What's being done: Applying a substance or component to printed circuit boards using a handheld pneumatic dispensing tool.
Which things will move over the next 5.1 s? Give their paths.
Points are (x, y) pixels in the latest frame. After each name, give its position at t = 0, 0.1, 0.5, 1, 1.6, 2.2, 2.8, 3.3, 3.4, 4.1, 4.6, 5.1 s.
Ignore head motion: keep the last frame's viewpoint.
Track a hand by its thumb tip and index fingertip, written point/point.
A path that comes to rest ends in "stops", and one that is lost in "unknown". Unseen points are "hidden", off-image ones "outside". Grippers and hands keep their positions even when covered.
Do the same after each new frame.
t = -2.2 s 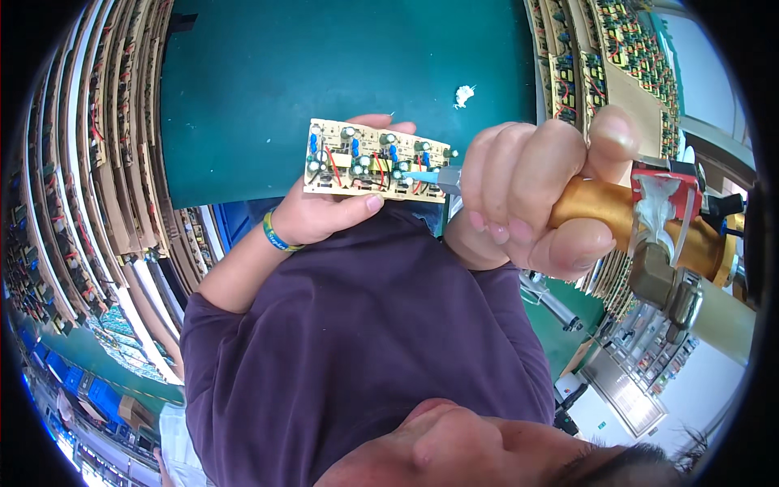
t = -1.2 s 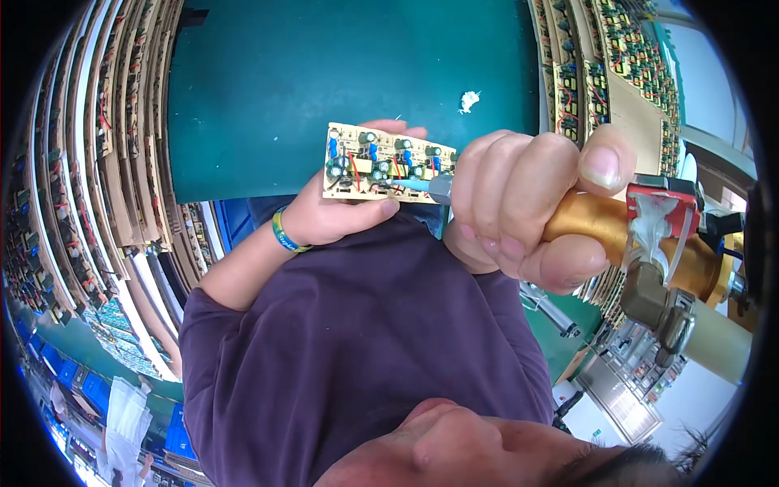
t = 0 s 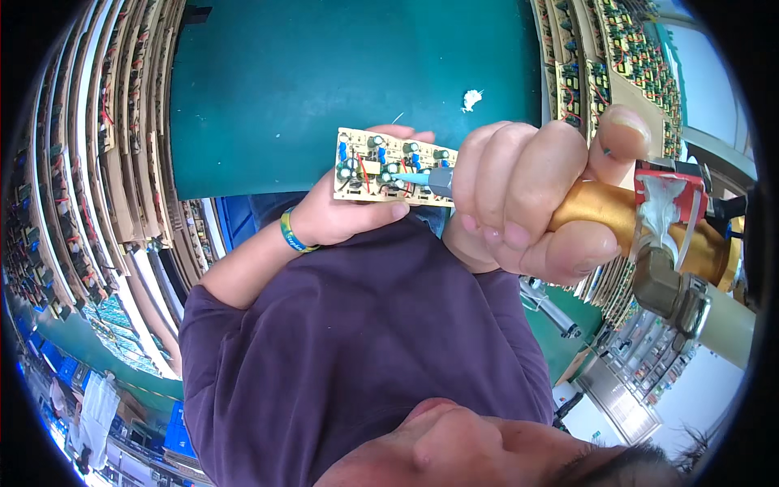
populated circuit board panel: (394, 168) (393, 169) (395, 169) (400, 165) (404, 168) (407, 171) (406, 172) (403, 173) (402, 173) (407, 173) stops
gold pneumatic glue dispenser: (605, 215) (604, 216) (605, 216) (601, 222) (595, 229) (602, 230) (601, 227) (596, 225) (595, 225) (616, 206) (602, 223) (608, 220)

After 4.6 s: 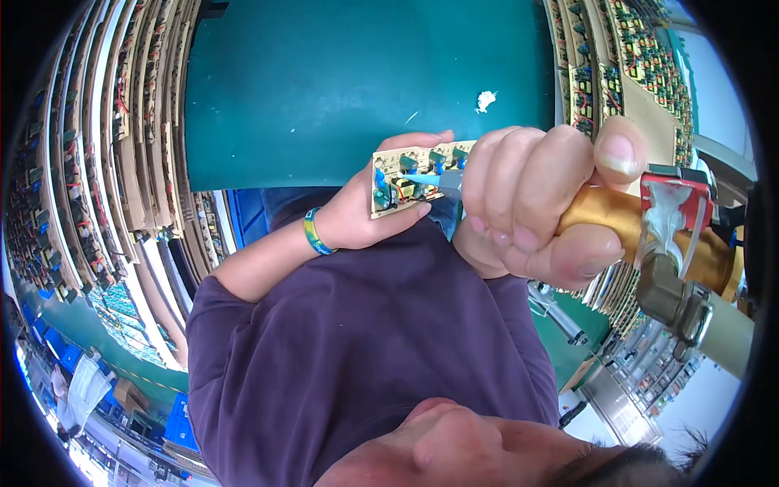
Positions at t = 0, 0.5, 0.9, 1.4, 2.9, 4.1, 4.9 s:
populated circuit board panel: (424, 175) (423, 174) (418, 174) hidden hidden hidden (376, 135)
gold pneumatic glue dispenser: (612, 218) (618, 216) (620, 200) (620, 203) (623, 191) (627, 173) (640, 155)
right hand: (626, 284)/(633, 89) (629, 278)/(633, 84) (629, 246)/(625, 92) (627, 247)/(622, 113) (629, 218)/(620, 100) (635, 195)/(625, 98) (653, 169)/(640, 61)

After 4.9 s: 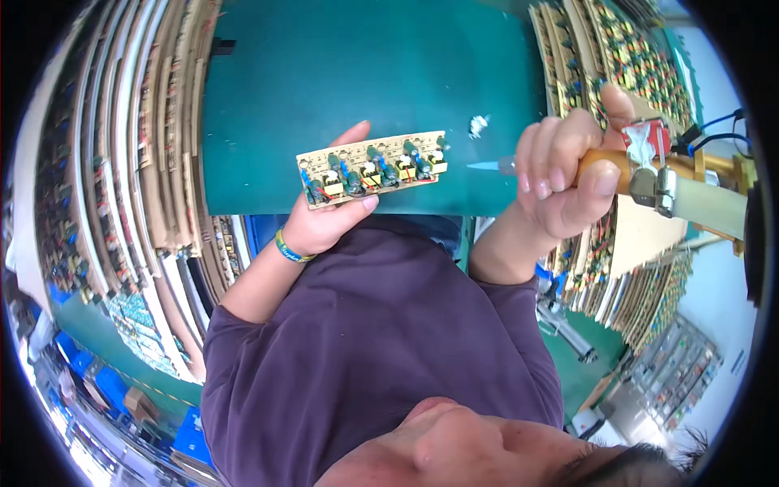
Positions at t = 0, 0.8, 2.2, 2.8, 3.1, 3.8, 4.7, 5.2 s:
gold pneumatic glue dispenser: (607, 169) (615, 143) (609, 96) (611, 95) (609, 95) hidden (611, 102) (609, 130)
right hand: (620, 181)/(605, 72) (604, 155)/(592, 75) (584, 84)/(579, 44) (585, 79)/(584, 43) (585, 77)/(583, 42) unknown

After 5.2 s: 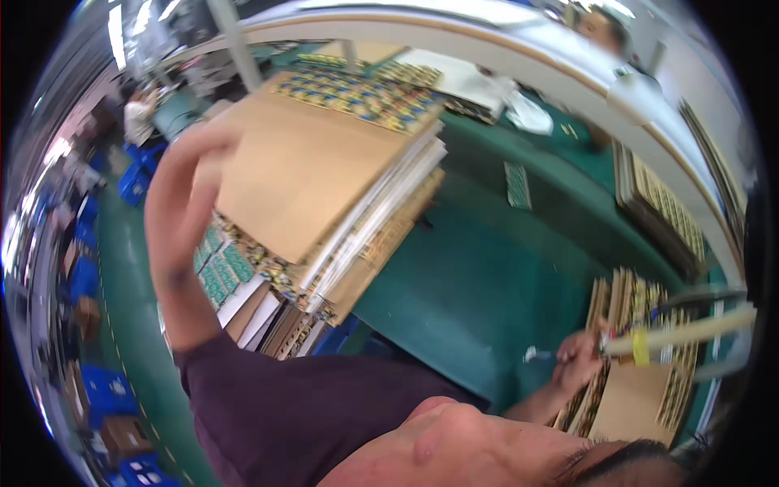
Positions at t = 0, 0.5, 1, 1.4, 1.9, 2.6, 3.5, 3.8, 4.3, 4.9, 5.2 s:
gold pneumatic glue dispenser: (601, 348) (585, 352) (579, 363) (585, 356) (584, 361) (568, 349) (565, 354) stops
populated circuit board panel: (517, 186) (517, 186) (518, 195) (505, 337) (482, 334) (466, 334) stops
left hand: (226, 181)/(230, 150) (509, 226)/(517, 220) (508, 192)/(526, 186) (500, 355)/(516, 314) (476, 353)/(488, 313) (464, 351)/(472, 310) (466, 354)/(476, 316) (467, 356)/(476, 319) (467, 357)/(477, 320) (462, 350)/(470, 317) (464, 351)/(471, 318)
right hand: (584, 330)/(596, 312) (578, 343)/(591, 323) (573, 349)/(591, 331) (576, 346)/(588, 327) (573, 353)/(582, 324) (559, 345)/(571, 303) (555, 352)/(564, 310) (553, 353)/(562, 312) (553, 355)/(564, 315) stops

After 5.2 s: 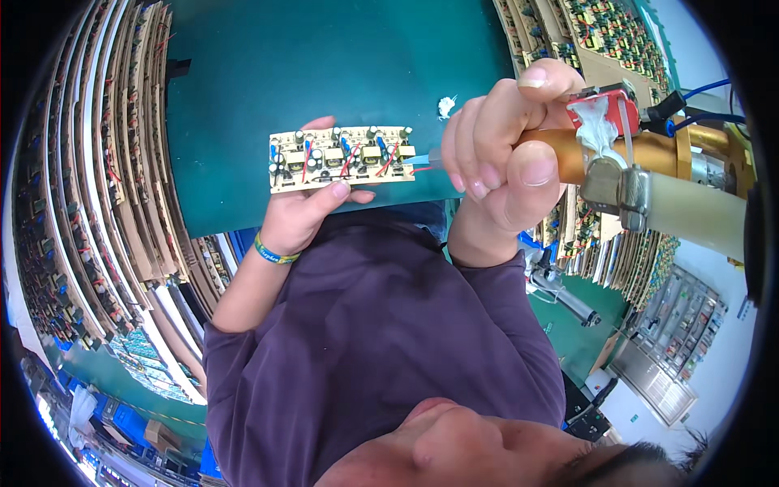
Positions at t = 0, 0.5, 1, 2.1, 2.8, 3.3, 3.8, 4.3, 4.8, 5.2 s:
gold pneumatic glue dispenser: (567, 155) (568, 155) (571, 143) (571, 147) (559, 152) (549, 149) (558, 152) (546, 167) (546, 170) (548, 175)
populated circuit board panel: (342, 158) (340, 160) (339, 167) (342, 172) (357, 173) (360, 172) (359, 169) stops
left hand: (347, 179)/(331, 121) (348, 182)/(330, 120) (349, 192)/(329, 126) (349, 199)/(333, 129) (364, 200)/(354, 133) (371, 200)/(359, 129) (371, 193)/(357, 126) unknown
right hand: (547, 158)/(521, 51) (549, 163)/(520, 57) (551, 147)/(520, 23) (555, 152)/(527, 56) (538, 161)/(503, 41) (534, 155)/(498, 67) (540, 161)/(508, 36) (529, 186)/(497, 70) (532, 191)/(503, 89) (535, 198)/(506, 57)

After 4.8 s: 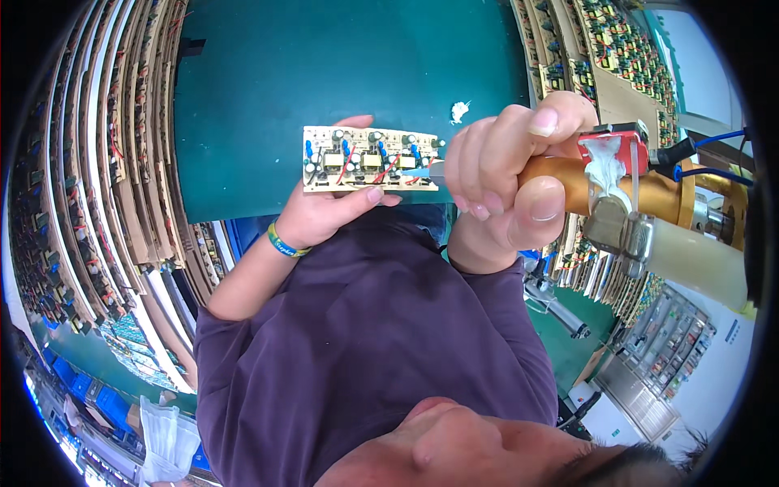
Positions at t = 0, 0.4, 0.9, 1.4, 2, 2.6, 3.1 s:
populated circuit board panel: (370, 159) (371, 160) (371, 161) (376, 166) (379, 165) stops
right hand: (556, 202)/(536, 102) (560, 209)/(542, 72) (569, 206)/(548, 54) (563, 215)/(542, 67) (573, 228)/(563, 57) (561, 238)/(551, 90) (573, 247)/(569, 53)

